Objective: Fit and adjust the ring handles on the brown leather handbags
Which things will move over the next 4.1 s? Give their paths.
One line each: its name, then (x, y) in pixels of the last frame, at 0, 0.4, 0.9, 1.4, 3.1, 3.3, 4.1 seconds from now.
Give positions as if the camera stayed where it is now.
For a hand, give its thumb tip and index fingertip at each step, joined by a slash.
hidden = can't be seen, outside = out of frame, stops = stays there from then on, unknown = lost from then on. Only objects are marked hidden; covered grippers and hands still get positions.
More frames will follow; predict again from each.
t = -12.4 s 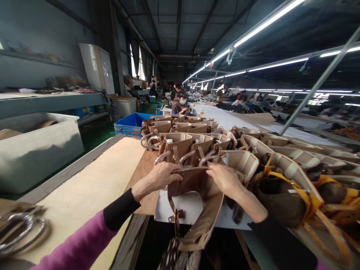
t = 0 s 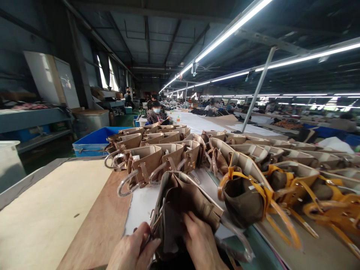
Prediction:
brown leather handbag with ring handles: (183, 210) (179, 215) (175, 227) (166, 221) (170, 224) stops
left hand: (151, 236)/(148, 243) (140, 229)/(140, 206) (142, 200)/(143, 169) (119, 212)/(140, 189) unknown
right hand: (193, 225)/(180, 215) (206, 218)/(208, 213) (212, 215)/(214, 223) (205, 212)/(204, 215) (202, 215)/(201, 213) (202, 215)/(202, 214) (198, 208)/(195, 200)

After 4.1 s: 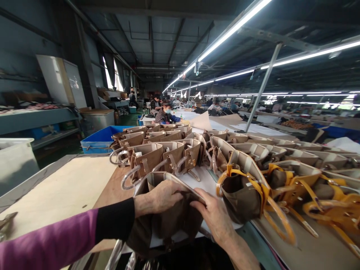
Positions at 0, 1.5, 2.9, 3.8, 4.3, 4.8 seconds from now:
left hand: (182, 195)/(190, 196) (167, 204)/(166, 204) (172, 194)/(178, 188) (171, 194)/(177, 187) (176, 198)/(183, 196) unknown
right hand: (195, 201)/(192, 194) (200, 191)/(201, 198) (195, 190)/(195, 197) (195, 190)/(195, 197) (194, 192)/(196, 199) (190, 185)/(188, 188)

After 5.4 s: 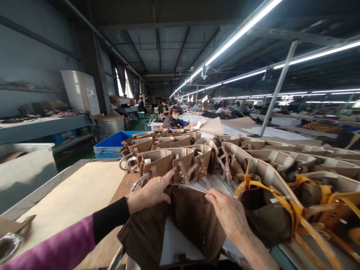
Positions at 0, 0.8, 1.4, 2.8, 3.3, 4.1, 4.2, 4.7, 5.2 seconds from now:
brown leather handbag with ring handles: (175, 224) (183, 225) (186, 220) (189, 224) (189, 228) (184, 221) stops
left hand: (169, 199)/(175, 174) (183, 187)/(180, 192) (183, 184)/(183, 189) (185, 183)/(188, 189) (185, 185)/(189, 187) (181, 186)/(184, 185) (179, 186)/(181, 186) (182, 183)/(183, 187) (183, 184)/(182, 189)
right hand: (207, 195)/(211, 204) (210, 197)/(213, 205) (205, 192)/(201, 194) (207, 196)/(205, 189) (208, 206)/(205, 195) (210, 200)/(208, 198) stops

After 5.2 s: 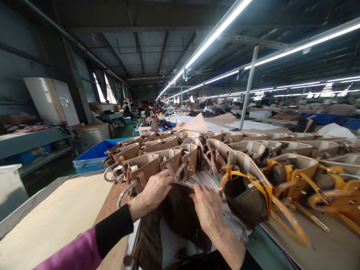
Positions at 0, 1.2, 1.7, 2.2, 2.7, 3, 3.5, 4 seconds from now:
right hand: (197, 194)/(193, 194) (190, 192)/(190, 190) (185, 189)/(186, 191) (187, 189)/(186, 190) (184, 191)/(186, 190) (185, 187)/(187, 189) (185, 184)/(186, 189) (182, 183)/(181, 188)

